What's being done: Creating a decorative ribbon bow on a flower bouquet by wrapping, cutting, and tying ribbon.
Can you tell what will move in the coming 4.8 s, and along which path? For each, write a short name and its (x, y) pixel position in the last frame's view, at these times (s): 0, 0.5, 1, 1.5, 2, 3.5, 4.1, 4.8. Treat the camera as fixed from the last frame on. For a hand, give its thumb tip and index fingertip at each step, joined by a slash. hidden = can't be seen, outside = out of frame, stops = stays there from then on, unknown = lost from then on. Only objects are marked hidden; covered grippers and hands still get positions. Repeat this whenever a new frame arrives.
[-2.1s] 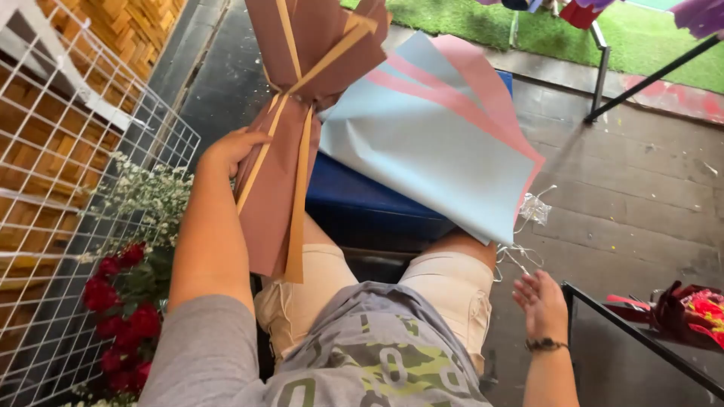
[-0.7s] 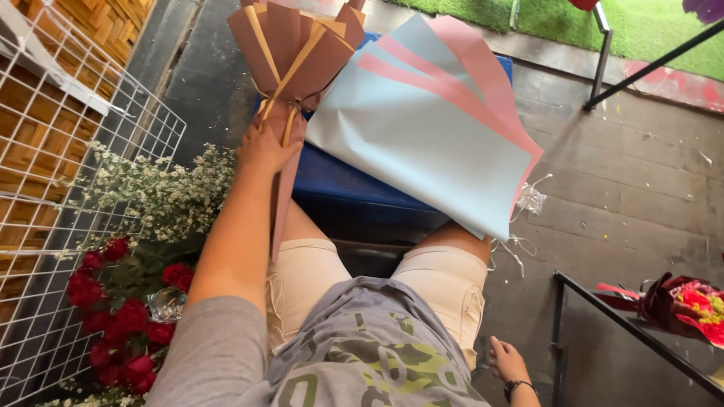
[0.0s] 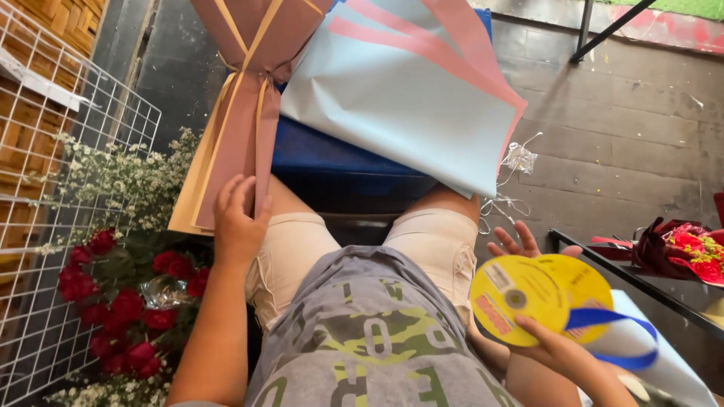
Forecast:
yellow spool of blue ribbon: (517, 300) (457, 295) (335, 177) (317, 169) (294, 136) (317, 127) stops
yellow spool of pale ribbon: (577, 292) (508, 283) (408, 140) (379, 118) stops
blue satin ribbon: (633, 333) (556, 308) (386, 222) (322, 213) (350, 213) (394, 207) (383, 198) (368, 205)
left hand: (270, 199)/(254, 178) (448, 287)/(445, 242) (313, 167)/(320, 167) (291, 163)/(304, 162) (282, 141)/(280, 138) (372, 203)/(376, 197) (385, 214)/(383, 184) (366, 239)/(361, 231)
right hand: (559, 319)/(525, 301) (520, 262)/(485, 234) (420, 146)/(418, 146) (390, 133)/(403, 126) (362, 225)/(364, 227) (415, 213)/(412, 200) (393, 200)/(390, 191) (438, 186)/(447, 176)

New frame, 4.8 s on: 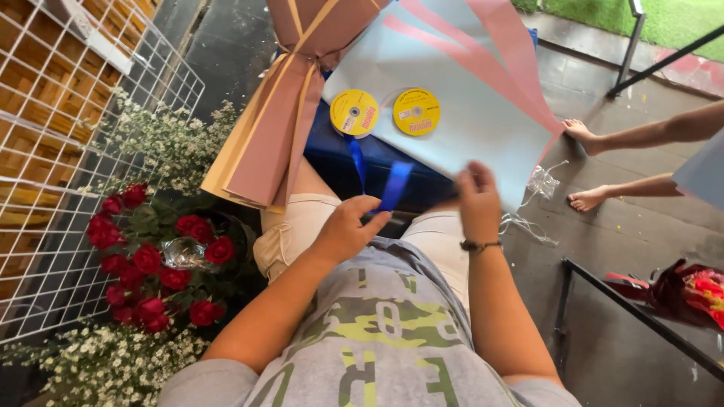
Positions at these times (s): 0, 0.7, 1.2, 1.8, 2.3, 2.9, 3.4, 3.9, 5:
blue satin ribbon: (391, 190) (379, 182) (371, 180) (371, 175) (367, 171) (375, 173) (362, 165) (372, 151) (407, 140)
light blue and pink wrapping sheets: (452, 88) (452, 81) (445, 85) (445, 82) (447, 71) stops
blue-handled scissors: hidden hidden hidden hidden hidden hidden (422, 180) (450, 181) (491, 151)
left hand: (389, 216)/(385, 209) (384, 205)/(378, 204) (379, 200)/(374, 201) (377, 194)/(376, 197) (374, 193)/(371, 197) (380, 193)/(380, 196) (366, 182)/(370, 186) (378, 168)/(377, 171) (392, 173)/(391, 164)
right hand: (463, 179)/(473, 172) (532, 143)/(526, 137) (458, 172)/(450, 173) (449, 163)/(453, 165) (437, 145)/(433, 155) (416, 199)/(426, 194) (413, 188)/(423, 174) (462, 193)/(464, 170) (417, 145)/(422, 123)

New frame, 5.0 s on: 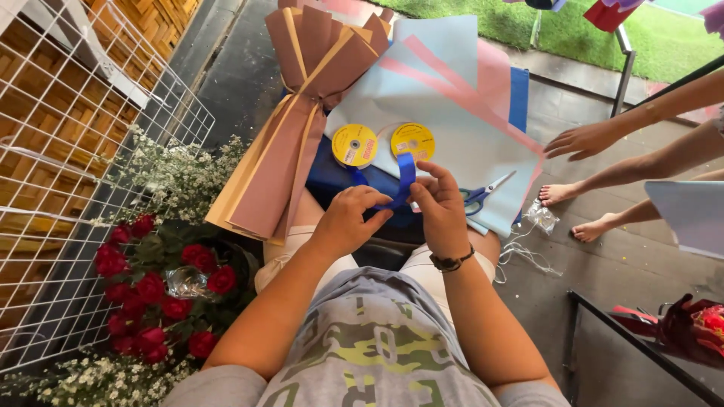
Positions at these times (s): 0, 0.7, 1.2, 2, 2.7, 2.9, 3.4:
yellow spool of blue ribbon: (354, 145) (354, 145) (354, 145) (354, 145) (369, 163) (369, 161) (380, 144)
blue satin ribbon: (404, 181) (389, 183) (400, 177) (388, 169) (421, 155) (433, 155) (496, 149)
left hand: (390, 212)/(389, 203) (385, 170)/(386, 166) (376, 176)/(382, 172) (379, 171)/(375, 170) (357, 181)/(365, 163) (364, 186)/(379, 161) (352, 166)/(362, 159)
right hand: (413, 186)/(419, 165) (398, 201)/(404, 163) (408, 184)/(405, 183) (407, 164)/(400, 165) (433, 163)/(426, 163) (450, 166)/(443, 164) (599, 119)/(596, 120)

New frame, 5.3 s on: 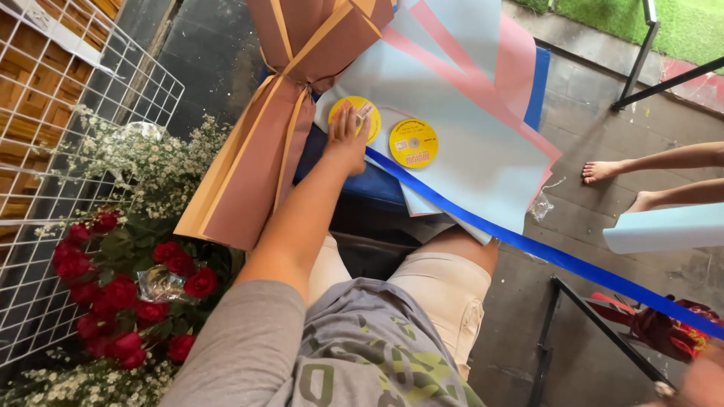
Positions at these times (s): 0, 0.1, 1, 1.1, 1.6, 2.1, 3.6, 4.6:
yellow spool of blue ribbon: (354, 119) (354, 119) (348, 137) stops
blue satin ribbon: hidden (531, 255) (407, 245) (412, 249) (416, 257) (425, 269) (411, 260) (408, 263)
left hand: (360, 161)/(366, 117) (381, 150)/(380, 116) (392, 233)/(411, 204) (398, 244)/(410, 231) (388, 255)/(387, 240) (383, 270)/(405, 270) (395, 266)/(396, 254) (399, 277)/(396, 268)

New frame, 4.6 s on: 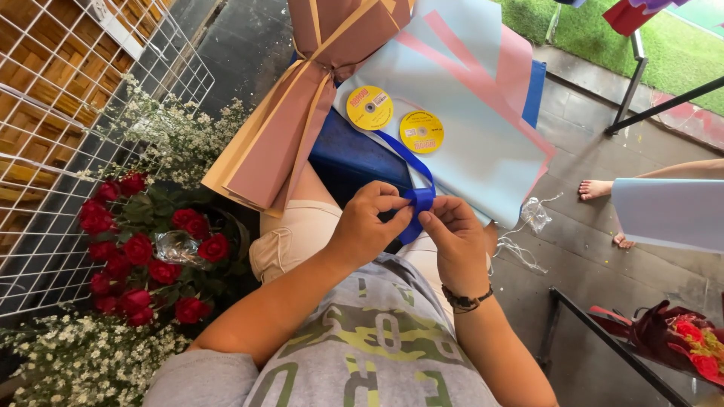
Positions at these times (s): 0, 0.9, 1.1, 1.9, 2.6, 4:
right hand: (420, 212)/(427, 204) (425, 214)/(428, 211) (426, 215)/(428, 210) (434, 215)/(431, 210) (437, 216)/(435, 211) (426, 212)/(426, 214)

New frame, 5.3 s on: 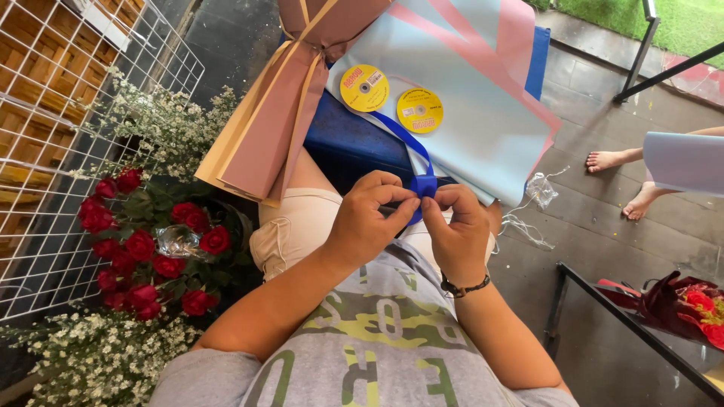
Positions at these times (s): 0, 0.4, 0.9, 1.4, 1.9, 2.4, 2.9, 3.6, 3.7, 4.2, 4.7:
blue satin ribbon: (424, 185) (420, 188) (420, 184) (417, 169) (420, 165) (420, 163) (423, 166) (420, 167) stops
left hand: (414, 199)/(409, 198) (409, 198)/(405, 196) (411, 196)/(406, 197) (407, 180)/(403, 182) (410, 175)/(405, 175) (413, 174)/(407, 173) (412, 173)/(407, 169) (410, 176)/(404, 176) (412, 177)/(405, 178) (409, 178)/(403, 177) (413, 186)/(406, 186)
right hand: (425, 196)/(430, 205) (422, 199)/(421, 205) (424, 193)/(425, 193) (422, 183)/(422, 186) (420, 179)/(422, 182) (426, 176)/(426, 180) (427, 179)/(429, 186) (422, 182)/(425, 182) (426, 182)/(426, 183) stops

